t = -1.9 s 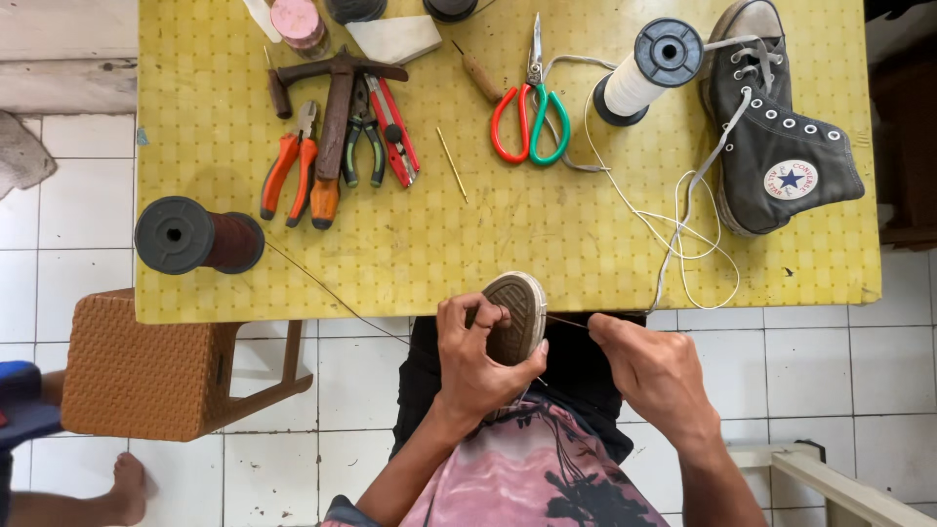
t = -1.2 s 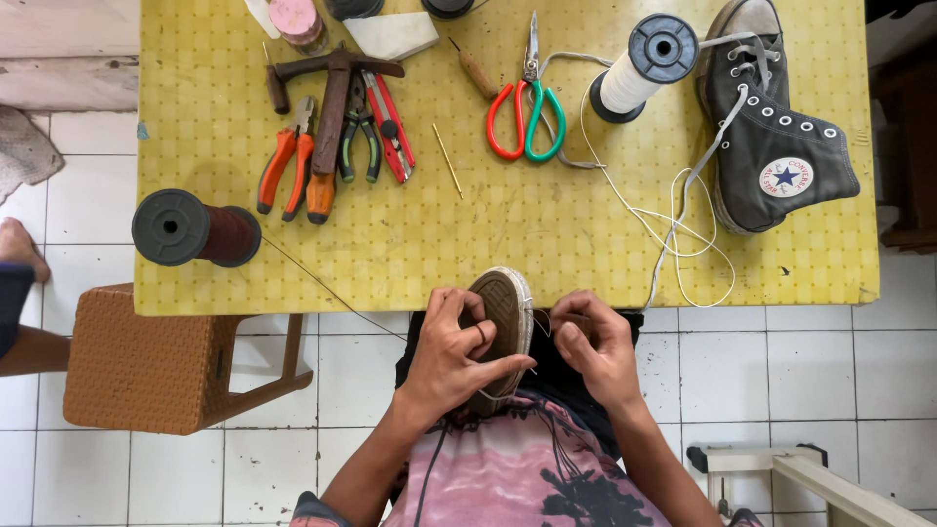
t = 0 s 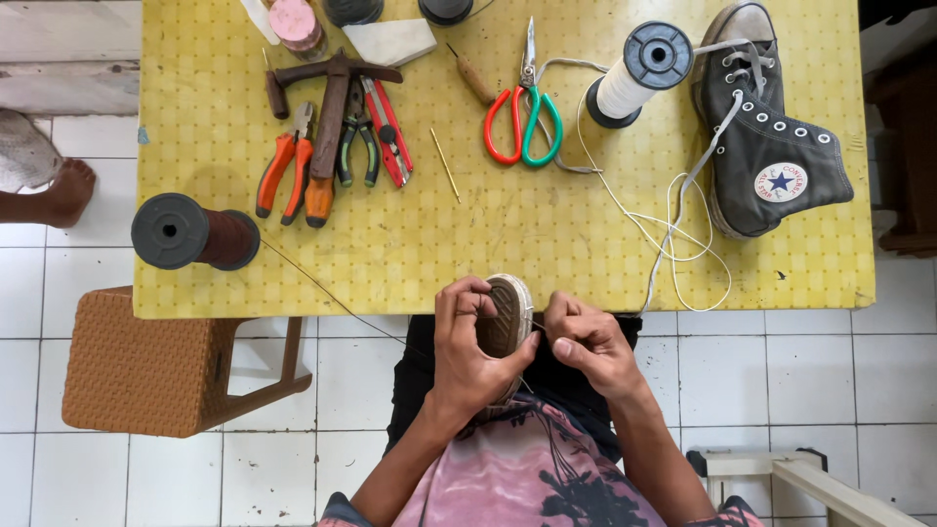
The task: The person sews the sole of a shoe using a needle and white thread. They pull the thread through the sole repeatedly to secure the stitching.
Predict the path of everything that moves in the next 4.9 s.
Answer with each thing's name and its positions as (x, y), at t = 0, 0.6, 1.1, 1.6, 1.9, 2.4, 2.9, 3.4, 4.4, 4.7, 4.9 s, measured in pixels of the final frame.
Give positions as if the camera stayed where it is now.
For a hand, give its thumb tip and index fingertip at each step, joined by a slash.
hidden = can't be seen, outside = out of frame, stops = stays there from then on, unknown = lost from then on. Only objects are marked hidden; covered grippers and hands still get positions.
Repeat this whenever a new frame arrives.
sneaker with brown sole: (504, 325) (497, 338) (495, 345) (493, 349) (484, 351) (485, 352) (480, 356) (482, 349) (478, 340) (482, 337) (474, 339)
stitching needle awl: (542, 325) (545, 328) (553, 325) (566, 334) hidden hidden hidden hidden hidden hidden hidden
white sewing thread: (534, 322) (530, 325) (522, 317) (522, 330) (578, 348) (495, 342) (495, 342) (501, 352) (500, 330) (503, 330) (490, 335)
brown thread: (346, 307) (346, 309) (344, 310) (339, 309) (333, 310) (331, 308) (318, 285) (326, 302) stops
left hand: (536, 335)/(489, 322) (524, 339)/(482, 333) (493, 320)/(475, 344) (490, 319)/(470, 346) (473, 321)/(459, 351) (474, 326)/(464, 338) (364, 291)/(366, 297) (455, 329)/(453, 313) (461, 322)/(471, 317) (447, 334)/(461, 320) (432, 330)/(447, 319)
right hand: (552, 342)/(567, 363) (543, 336)/(542, 338) (530, 303)/(523, 300) (531, 325)/(529, 322) (669, 381)/(663, 389) (508, 353)/(517, 274) (468, 357)/(475, 295) (477, 359)/(519, 295) (479, 377)/(493, 322) (472, 363)/(521, 356) (462, 364)/(509, 373)

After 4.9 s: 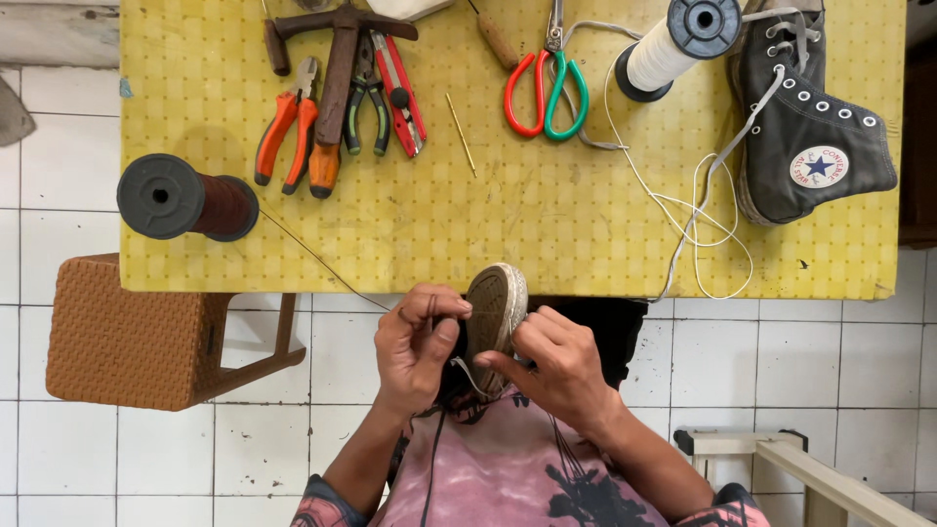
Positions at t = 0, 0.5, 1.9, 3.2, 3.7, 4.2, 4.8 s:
stitching needle awl: hidden hidden (535, 335) (547, 317) (557, 309) (554, 308) (543, 305)
white sewing thread: (517, 325) (519, 323) (531, 311) (531, 311) hidden hidden hidden
left hand: (453, 317)/(468, 305) (492, 321)/(493, 316) (517, 338)/(492, 255) (537, 339)/(502, 251) (537, 336)/(502, 246) (537, 340)/(503, 247) (496, 309)/(499, 298)
right hand: (480, 352)/(530, 363) (484, 350)/(534, 371) (542, 347)/(530, 328) (555, 317)/(520, 283) (545, 312)/(518, 294) (540, 311)/(523, 301) (553, 312)/(553, 312)

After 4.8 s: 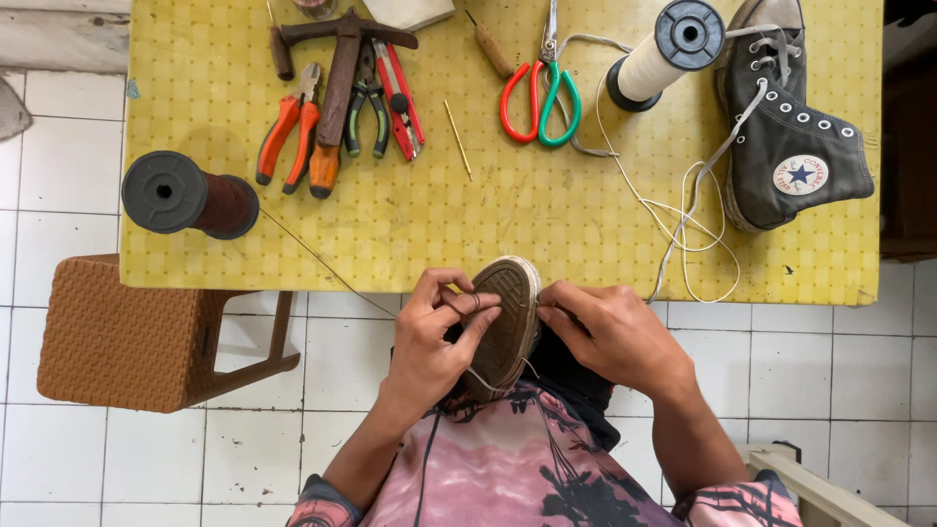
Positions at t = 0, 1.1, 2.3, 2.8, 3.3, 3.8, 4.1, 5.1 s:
sneaker with brown sole: (502, 328) (504, 319) (515, 318) (514, 320) (514, 323) (508, 323) (505, 328) (492, 312)
stitching needle awl: (537, 303) (538, 303) (564, 318) (556, 332) hidden hidden hidden hidden
white sewing thread: hidden hidden (540, 306) (548, 313) (548, 313) (541, 307) (635, 277) (590, 289)
brown thread: (340, 278) (337, 281) (343, 282) (344, 279) (347, 279) (346, 279) (344, 279) (322, 261)
left hand: (492, 307)/(495, 296) (526, 326)/(523, 318) (546, 340)/(489, 346) (541, 331)/(485, 350) (542, 341)/(490, 345) (538, 342)/(484, 340) (504, 318)/(481, 335) (403, 231)/(399, 274)
right hand: (547, 310)/(547, 310) (547, 314)/(548, 322) (577, 315)/(569, 329) (567, 327)/(556, 346) (560, 364)/(571, 314) (547, 370)/(544, 313) (718, 279)/(732, 254) (488, 325)/(529, 355)

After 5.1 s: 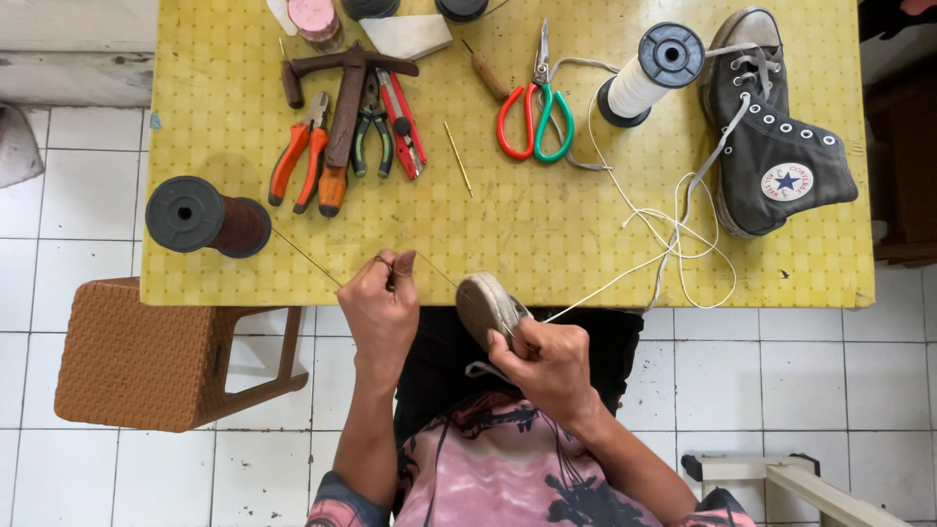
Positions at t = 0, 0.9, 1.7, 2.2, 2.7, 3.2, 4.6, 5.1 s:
sneaker with brown sole: (492, 322) (535, 338) (519, 404) (512, 401) (513, 395) (511, 393) (503, 405) (506, 402)
white sewing thread: (586, 297) (584, 321) (579, 386) (572, 366) (566, 359) (560, 362) (542, 370) (551, 365)
brown thread: (329, 277) (372, 311) (367, 351) (368, 376) (380, 347) (375, 337) (340, 336) (340, 336)
left hand: (405, 247)/(402, 287) (553, 383)/(531, 366) (522, 407)/(503, 395) (463, 409)/(449, 441) (514, 373)/(514, 364) (507, 370)/(517, 358) (493, 403)/(481, 346) (522, 403)/(517, 316)
right hand: (488, 335)/(529, 363) (542, 346)/(587, 378) (510, 394)/(522, 377) (505, 380)/(534, 383) (505, 380)/(531, 385) (507, 378)/(533, 391) (523, 376)/(523, 378) (581, 391)/(574, 357)

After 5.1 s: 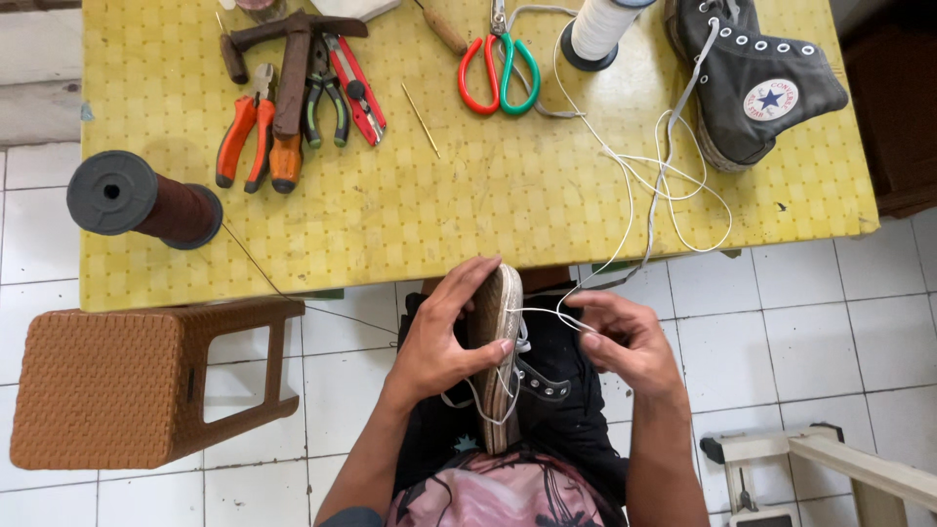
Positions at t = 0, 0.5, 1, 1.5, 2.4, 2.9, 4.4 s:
stitching needle awl: (589, 331) (645, 344) (521, 326) (523, 321) (536, 309) (540, 312) (532, 313)
white sewing thread: (545, 312) (556, 336) (526, 309) (526, 309) (526, 309) hidden hidden
left hand: (515, 349)/(500, 256) (514, 348)/(491, 257) (517, 341)/(499, 257) (524, 345)/(501, 260) (535, 348)/(507, 262) (536, 349)/(507, 261) (488, 331)/(492, 340)
right hand: (581, 338)/(569, 303) (661, 348)/(666, 316) (533, 345)/(518, 318) (543, 325)/(521, 319) (551, 316)/(516, 300) (537, 316)/(512, 305) (537, 316)/(538, 323)

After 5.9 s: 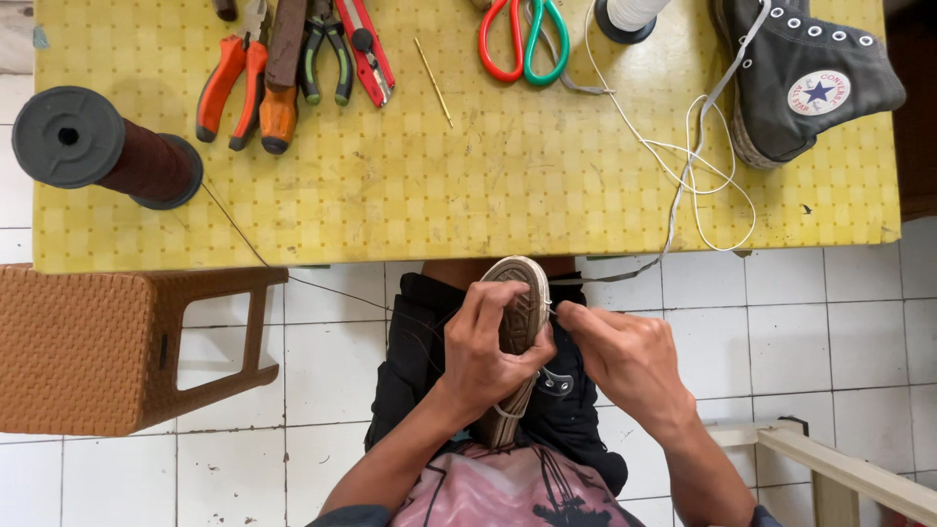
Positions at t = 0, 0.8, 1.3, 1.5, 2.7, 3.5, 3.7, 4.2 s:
sneaker with brown sole: (514, 346) (513, 351) (516, 352) (518, 351) (501, 351) (491, 349) (489, 351) (505, 340)
stitching needle awl: (553, 310) (563, 321) (565, 323) (589, 353) (630, 311) hidden hidden hidden
white sewing thread: (548, 305) (534, 306) (543, 307) (557, 313) (555, 321) (518, 317) (520, 315) (524, 328)
brown thread: (299, 280) (332, 259) (334, 261) (336, 261) (320, 262) (322, 267) (336, 286) (316, 256)
left hand: (544, 323)/(526, 287) (489, 317)/(517, 288) (490, 312)/(511, 301) (492, 311)/(511, 308) (469, 307)/(487, 323) (365, 302)/(367, 317) (363, 325)/(359, 342) (482, 319)/(494, 292)
right hand: (582, 314)/(553, 320) (579, 321)/(568, 335) (585, 322)/(579, 334) (606, 380)/(587, 273) (650, 324)/(640, 291) (495, 321)/(499, 263) (492, 322)/(501, 264) (500, 333)/(510, 256)

